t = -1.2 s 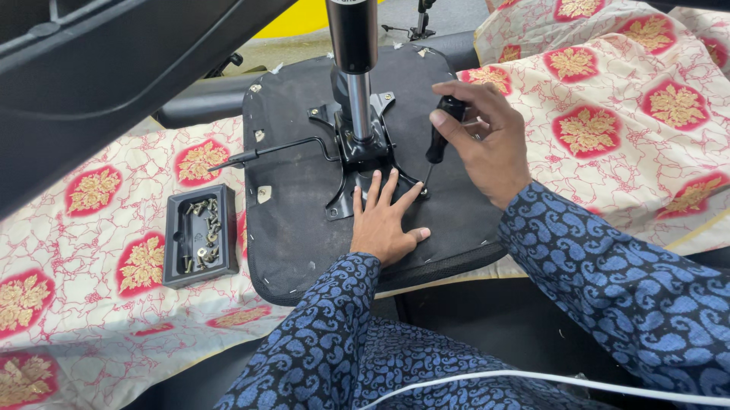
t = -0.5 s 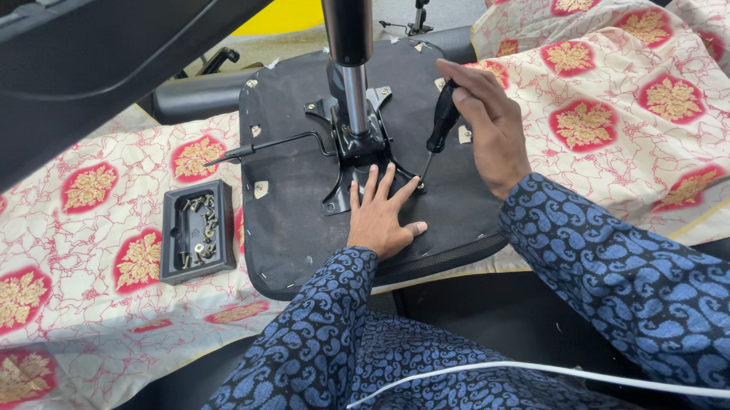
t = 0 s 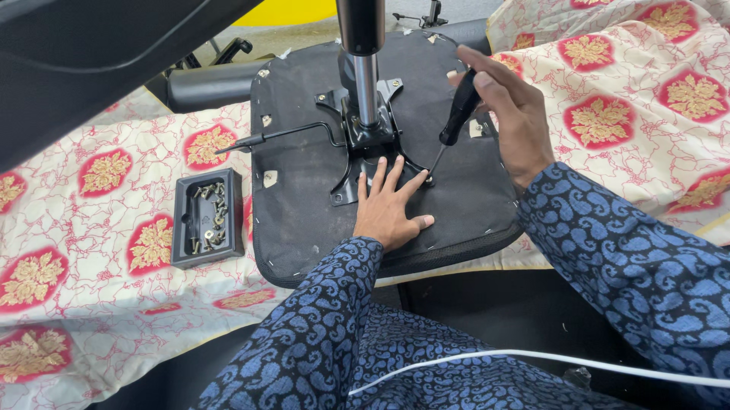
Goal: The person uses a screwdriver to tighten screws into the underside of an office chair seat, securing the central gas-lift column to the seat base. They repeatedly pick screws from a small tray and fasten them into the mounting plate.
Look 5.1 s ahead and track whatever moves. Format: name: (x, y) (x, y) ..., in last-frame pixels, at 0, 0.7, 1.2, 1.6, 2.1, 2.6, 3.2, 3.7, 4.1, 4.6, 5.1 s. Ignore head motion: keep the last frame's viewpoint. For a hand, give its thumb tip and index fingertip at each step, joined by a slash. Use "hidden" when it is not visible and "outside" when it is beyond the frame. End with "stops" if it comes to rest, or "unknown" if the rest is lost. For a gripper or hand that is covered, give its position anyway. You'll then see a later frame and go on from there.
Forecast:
right hand: (475, 80)/(462, 58) (467, 90)/(468, 57) (469, 87)/(468, 57) (480, 84)/(477, 50) (475, 88)/(473, 55) (466, 88)/(468, 53) (470, 83)/(471, 61) (469, 81)/(468, 64) (459, 83)/(464, 64) (471, 81)/(473, 51) (481, 86)/(481, 47)

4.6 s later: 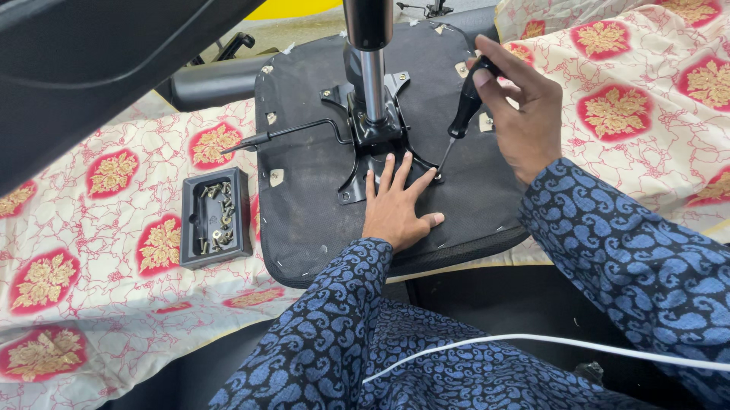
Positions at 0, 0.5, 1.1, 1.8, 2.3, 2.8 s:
black-handled screwdriver: (462, 120) (464, 121) (457, 129) (454, 129) (467, 123) (512, 113)
left hand: (441, 220)/(433, 171) (441, 221)/(433, 171) (441, 223)/(433, 173) (442, 223)/(434, 173) (442, 222)/(434, 172) (433, 216)/(418, 159)
right hand: (478, 76)/(480, 44) (488, 81)/(489, 40) (467, 89)/(468, 60) (456, 92)/(462, 63) (475, 83)/(481, 54) (557, 76)/(568, 60)

